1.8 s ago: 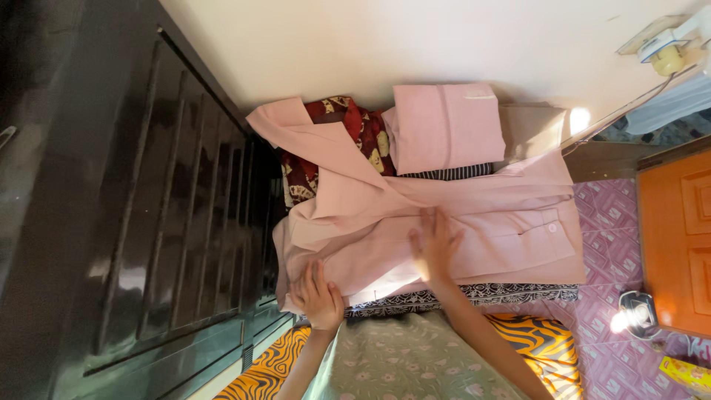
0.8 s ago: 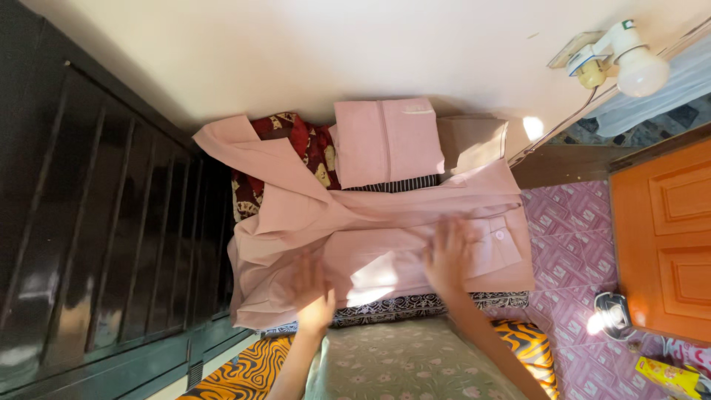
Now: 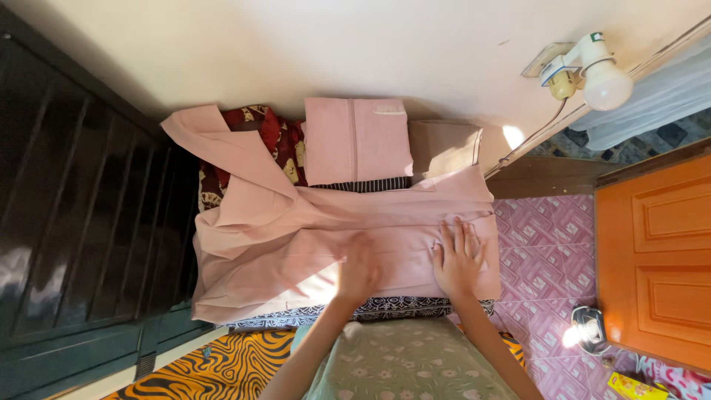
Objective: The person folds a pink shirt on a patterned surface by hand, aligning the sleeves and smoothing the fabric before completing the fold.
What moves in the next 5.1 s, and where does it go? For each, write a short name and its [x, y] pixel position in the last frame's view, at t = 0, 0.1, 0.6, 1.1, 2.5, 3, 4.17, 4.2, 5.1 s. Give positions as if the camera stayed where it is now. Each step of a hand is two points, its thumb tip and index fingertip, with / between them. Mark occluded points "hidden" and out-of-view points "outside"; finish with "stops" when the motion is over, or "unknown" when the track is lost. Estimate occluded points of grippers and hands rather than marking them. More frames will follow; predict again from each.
pink long-sleeved shirt: [339, 242] [338, 242] [341, 237] [341, 240] [339, 230] [337, 222] [341, 235] [341, 236] [346, 254]
left hand: [379, 265]/[372, 241] [401, 270]/[404, 248] [322, 260]/[316, 235] [262, 276]/[245, 260] [260, 199]/[225, 188] [250, 158]/[230, 169] [190, 209]/[195, 189] [190, 210]/[194, 190] [189, 276]/[203, 256]
right hand: [436, 247]/[443, 224] [435, 247]/[442, 223] [436, 246]/[442, 222] [434, 245]/[439, 221] [455, 196]/[460, 170] [463, 182]/[467, 172] [439, 186]/[440, 180] [441, 187]/[442, 181] [485, 263]/[482, 256]

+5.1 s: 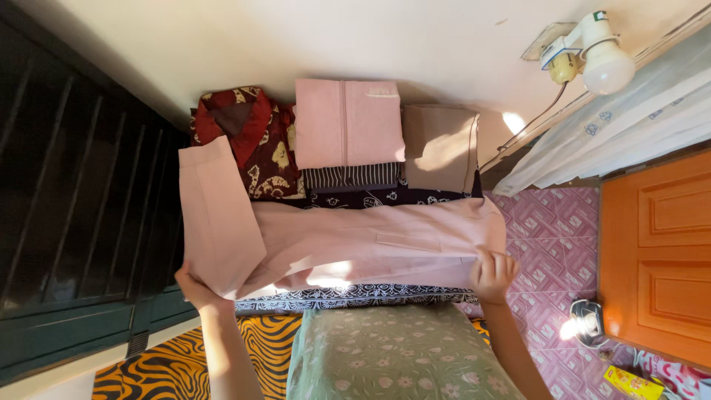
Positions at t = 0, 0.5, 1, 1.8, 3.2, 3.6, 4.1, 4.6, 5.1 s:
pink long-sleeved shirt: [342, 244] [342, 244] [341, 248] [340, 249] [329, 249] [325, 248] [331, 248] [337, 246] [326, 247]
left hand: [186, 263]/[200, 245] [220, 283]/[217, 267] [242, 303]/[219, 303] [215, 269]/[207, 273] [189, 246]/[186, 232] [185, 236]/[189, 238] [209, 225]/[202, 225] [220, 242]/[205, 232] [227, 254]/[211, 254]
right hand: [483, 255]/[480, 248] [468, 254]/[464, 232] [468, 255]/[465, 235] [478, 277]/[478, 282] [409, 230]/[417, 211] [410, 229]/[417, 210] [411, 230]/[419, 210] [424, 228]/[441, 211] [315, 279]/[314, 248]

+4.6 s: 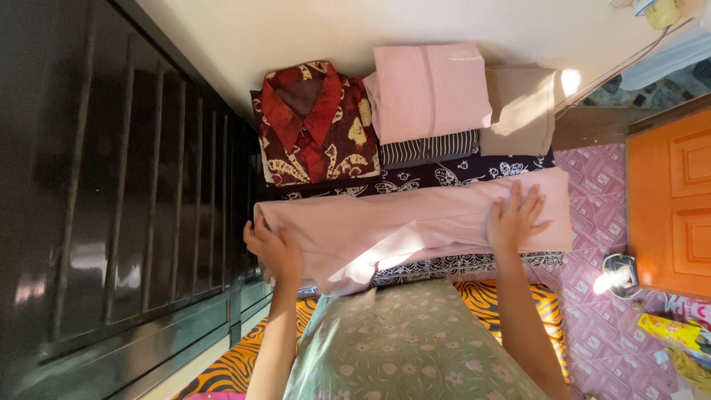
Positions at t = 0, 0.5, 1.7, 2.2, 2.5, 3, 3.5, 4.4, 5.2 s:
left hand: [282, 228]/[264, 217] [295, 240]/[275, 241] [331, 227]/[306, 201] [311, 211]/[278, 189] [305, 214]/[286, 190] [285, 235]/[274, 223] [314, 215]/[303, 189] [370, 226]/[353, 195] [402, 236]/[387, 206]
right hand: [498, 200]/[516, 181] [391, 261]/[390, 228] [423, 218]/[433, 192] [410, 206]/[420, 183] [359, 216]/[360, 196] [362, 213]/[369, 212] [361, 225]/[363, 200] [469, 206]/[490, 186] [546, 206]/[570, 192]

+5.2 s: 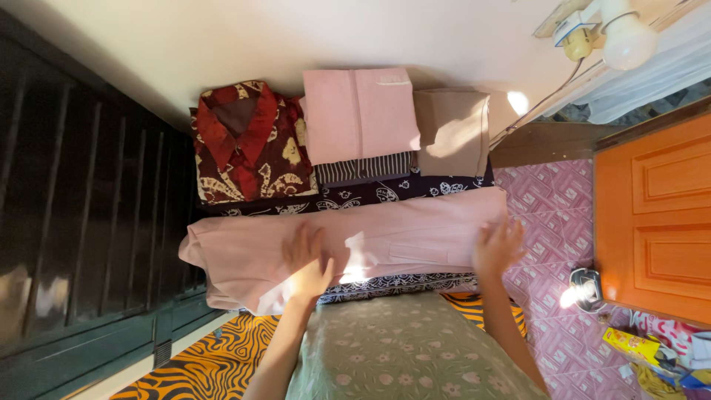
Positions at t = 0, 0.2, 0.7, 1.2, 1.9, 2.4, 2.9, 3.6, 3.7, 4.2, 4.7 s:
left hand: [334, 257]/[319, 227] [376, 247]/[371, 219] [385, 249]/[379, 217] [384, 250]/[377, 219] [383, 249]/[377, 219] [382, 250]/[375, 219] [380, 248]/[374, 218] [381, 250]/[374, 217] [374, 252]/[365, 221] [242, 245]/[213, 228] [306, 246]/[301, 218]
right hand: [482, 225]/[504, 211] [404, 242]/[409, 221] [489, 224]/[499, 204] [388, 247]/[386, 217] [506, 193]/[501, 185] [392, 246]/[387, 219] [467, 225]/[476, 201] [378, 241]/[379, 213] [382, 241]/[382, 213] [443, 218]/[458, 198] [311, 245]/[315, 216]

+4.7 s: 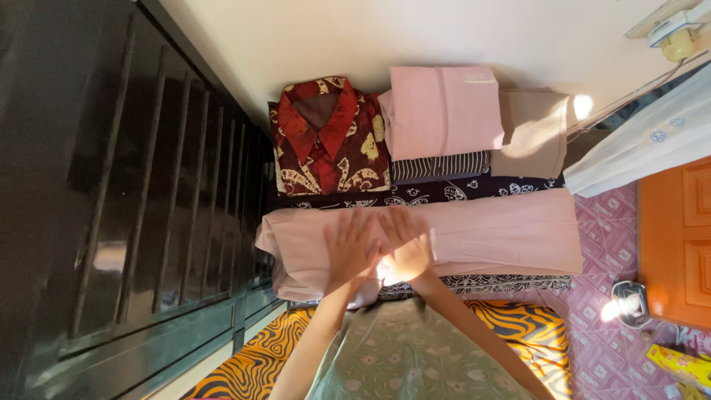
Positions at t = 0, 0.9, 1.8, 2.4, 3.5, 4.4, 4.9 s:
pink long-sleeved shirt: [420, 242] [422, 241] [431, 238] [433, 243] [434, 244] [434, 241] [439, 245]
left hand: [378, 242]/[373, 214] [374, 251]/[357, 220] [369, 239]/[350, 214] [437, 242]/[422, 210] [444, 249]/[425, 214] [405, 271]/[405, 239] [444, 263]/[456, 240]
right hand: [380, 242]/[385, 213] [388, 247]/[392, 223] [528, 219]/[548, 203] [545, 216]/[558, 194] [576, 228]/[598, 217] [552, 265]/[571, 239] [511, 269]/[509, 244]

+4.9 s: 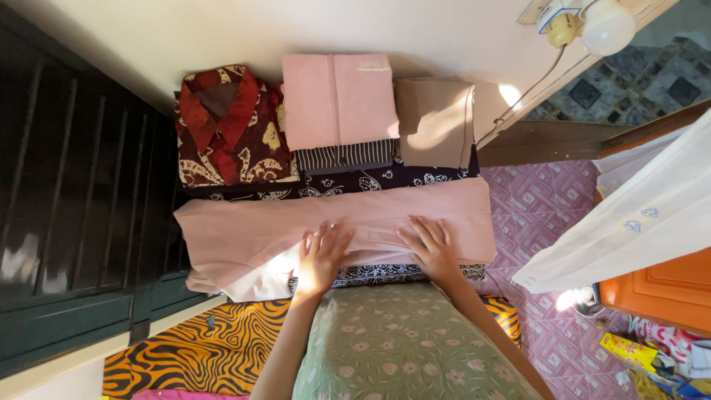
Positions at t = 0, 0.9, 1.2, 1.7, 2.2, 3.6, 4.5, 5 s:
left hand: [342, 251]/[349, 228] [330, 261]/[334, 240] [313, 268]/[305, 255] [314, 246]/[312, 246] [351, 243]/[342, 219] [284, 216]/[265, 192] [218, 223]/[194, 206] [289, 246]/[283, 217]
right hand: [411, 254]/[404, 230] [439, 245]/[426, 228] [458, 249]/[445, 232] [461, 244]/[459, 229] [411, 232]/[417, 204] [458, 199]/[478, 183] [414, 208]/[426, 185] [298, 243]/[293, 213]

